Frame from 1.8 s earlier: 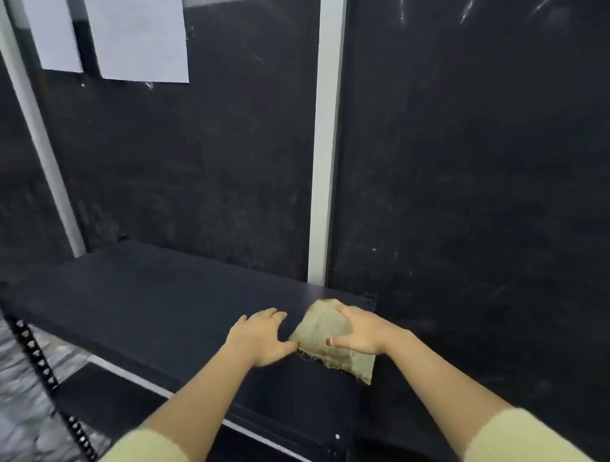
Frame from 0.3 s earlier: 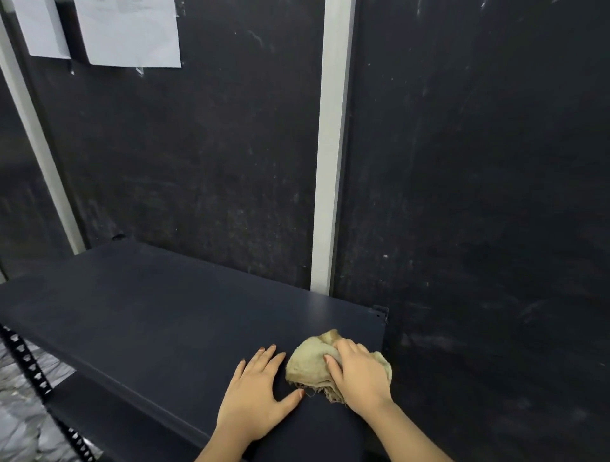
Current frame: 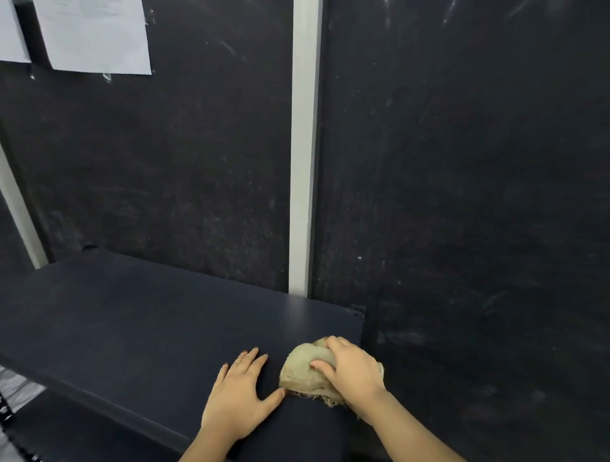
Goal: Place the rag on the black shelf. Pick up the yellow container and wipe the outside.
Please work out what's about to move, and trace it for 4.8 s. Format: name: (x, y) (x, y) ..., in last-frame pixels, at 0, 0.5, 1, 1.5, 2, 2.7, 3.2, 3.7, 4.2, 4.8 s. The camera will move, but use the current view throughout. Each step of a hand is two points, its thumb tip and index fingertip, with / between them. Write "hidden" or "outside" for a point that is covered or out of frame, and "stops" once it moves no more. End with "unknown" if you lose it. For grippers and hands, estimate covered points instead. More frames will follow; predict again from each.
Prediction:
grey-green rag: (316, 371) (411, 374) (518, 407) outside outside outside outside outside outside outside
left hand: (286, 383)/(268, 345) (330, 372)/(314, 332) (444, 393)/(431, 344) (549, 453)/(513, 390) outside outside outside outside outside outside
right hand: (312, 355)/(319, 343) (408, 348)/(414, 341) (519, 375)/(523, 369) outside outside outside outside outside outside outside

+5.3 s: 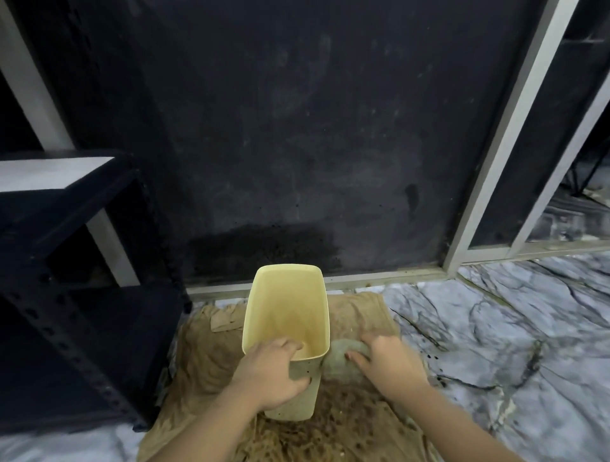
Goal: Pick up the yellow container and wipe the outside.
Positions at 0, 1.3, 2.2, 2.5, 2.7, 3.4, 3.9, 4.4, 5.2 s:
grey-green rag: (345, 362) (290, 359) (294, 375) (311, 389) (321, 403) (308, 375) (352, 420) (297, 370) (338, 409)
yellow plastic container: (288, 333) (280, 347) (280, 356) (279, 362) (282, 363) (288, 364) (292, 370) (294, 369) (284, 379)
left hand: (313, 374)/(305, 338) (275, 347)/(286, 338) (268, 367)/(281, 353) (248, 344)/(250, 352) (249, 339)/(258, 341) (271, 363)/(281, 363) (263, 362)/(273, 362) (283, 369)/(295, 368) (251, 342)/(245, 362)
right hand: (348, 344)/(360, 344) (291, 348)/(290, 330) (295, 356)/(291, 346) (309, 371)/(308, 361) (321, 387)/(324, 377) (309, 352)/(309, 342) (353, 406)/(355, 394) (295, 350)/(293, 338) (335, 401)/(335, 385)

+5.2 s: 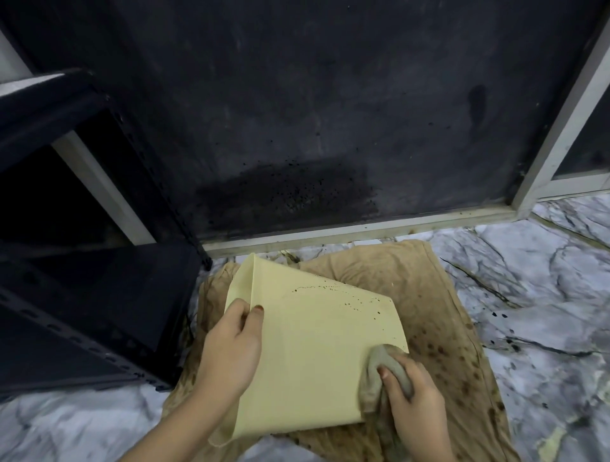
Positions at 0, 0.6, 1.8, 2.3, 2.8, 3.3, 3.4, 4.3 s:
grey-green rag: (379, 386) (312, 344) (338, 333) (400, 351) (372, 390) (346, 317) (366, 318) (352, 320)
yellow plastic container: (305, 351) (316, 349) (323, 359) (329, 356) (329, 363) (332, 361) stops
left hand: (256, 306)/(249, 332) (285, 319)/(294, 326) (311, 335)/(309, 328) (288, 326)/(298, 301) (289, 291)/(297, 302) (299, 306)/(306, 311) (293, 309)/(299, 310) (320, 330)/(316, 311)
right hand: (376, 374)/(374, 356) (309, 320)/(309, 296) (339, 300)/(338, 287) (408, 319)/(407, 312) (370, 377)/(375, 354) (351, 282)/(350, 269) (375, 283)/(373, 273) (357, 287)/(356, 278)

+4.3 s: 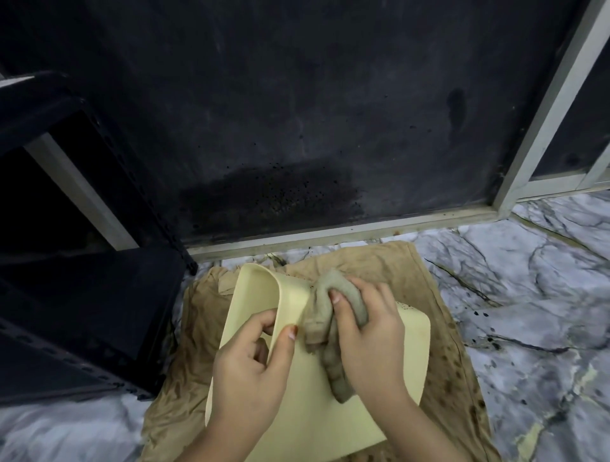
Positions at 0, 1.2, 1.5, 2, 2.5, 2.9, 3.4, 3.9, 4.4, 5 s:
grey-green rag: (329, 324) (304, 330) (353, 333) (355, 366) (338, 332) (400, 352) (317, 349) (399, 327) (324, 359) (393, 336)
yellow plastic container: (310, 367) (306, 337) (303, 343) (303, 349) (307, 345) (308, 349) (308, 330) (308, 329) (309, 334) (309, 351)
left hand: (293, 336)/(292, 317) (285, 316)/(289, 320) (271, 325)/(279, 329) (260, 319)/(265, 337) (268, 345)/(271, 349) (248, 302)/(252, 299) (273, 309)/(284, 310) (267, 314)/(280, 310) (270, 321)/(285, 316) (271, 348)/(280, 328)
right hand: (334, 292)/(333, 282) (302, 313)/(297, 292) (357, 302)/(351, 292) (358, 359)/(357, 336) (339, 299)/(330, 288) (408, 339)/(400, 325) (322, 342)/(317, 316) (407, 306)/(406, 307) (332, 349)/(327, 324) (402, 307)/(398, 299)

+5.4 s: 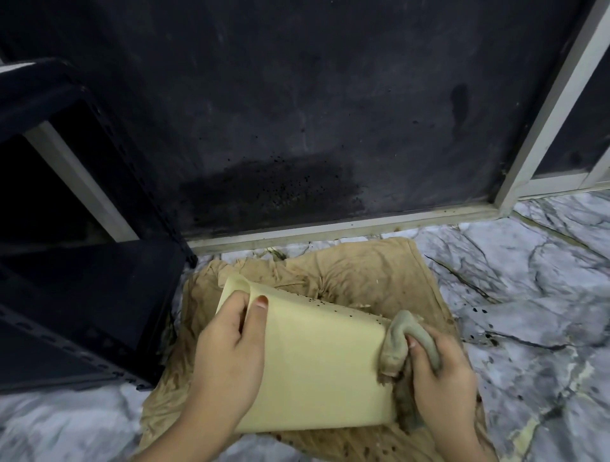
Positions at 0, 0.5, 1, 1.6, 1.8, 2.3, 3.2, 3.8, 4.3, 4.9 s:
grey-green rag: (400, 360) (295, 338) (410, 351) (305, 348) (337, 354) (359, 381) (381, 393) (344, 356) (363, 389) (346, 341)
yellow plastic container: (310, 360) (311, 348) (302, 349) (310, 343) (302, 353) (297, 340) stops
left hand: (263, 295)/(253, 328) (269, 325)/(263, 342) (251, 321)/(250, 343) (283, 327)/(262, 354) (262, 314)/(256, 346) (265, 316)/(257, 340) (268, 348)/(269, 350) (280, 357)/(279, 357) (259, 300)/(248, 331) (273, 327)/(262, 362)
right hand: (412, 339)/(408, 325) (296, 305)/(288, 288) (421, 326)/(417, 322) (307, 328)/(299, 307) (337, 321)/(329, 308) (360, 365)/(354, 346) (380, 381)/(378, 365) (348, 330)/(338, 315) (364, 381)/(363, 359) (352, 318)/(345, 302)

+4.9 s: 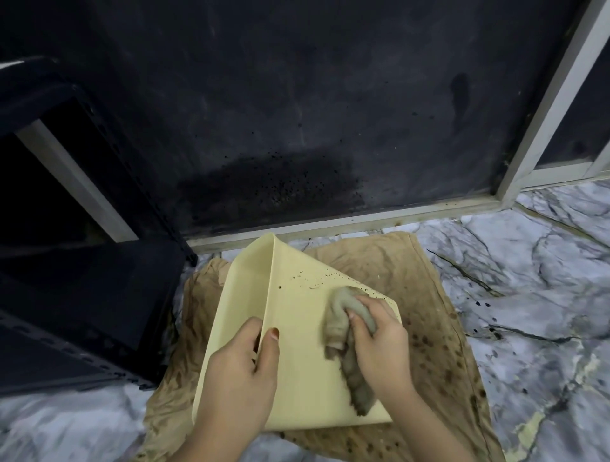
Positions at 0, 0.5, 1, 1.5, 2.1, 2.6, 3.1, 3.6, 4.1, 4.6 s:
grey-green rag: (346, 338) (339, 387) (320, 320) (372, 388) (296, 331) (367, 339) (339, 375) (365, 320) (392, 381) (333, 365)
yellow plastic container: (297, 338) (299, 339) (299, 342) (290, 353) (312, 360) (305, 363) (304, 363) (306, 365) (307, 362) (306, 359)
left hand: (271, 326)/(260, 362) (272, 329)/(260, 354) (275, 332)/(272, 365) (253, 309)/(248, 327) (268, 315)/(265, 354) (268, 320)/(264, 362) (266, 322)/(263, 370) (271, 326)/(257, 366) (274, 325)/(265, 367) (272, 317)/(268, 361)
right hand: (352, 314)/(345, 298) (346, 380)/(342, 356) (327, 294)/(317, 278) (376, 381)/(373, 361) (298, 315)/(287, 290) (374, 314)/(369, 297) (345, 366)/(339, 343) (371, 295)/(367, 281) (398, 359)/(398, 347) (338, 348)/(334, 328)

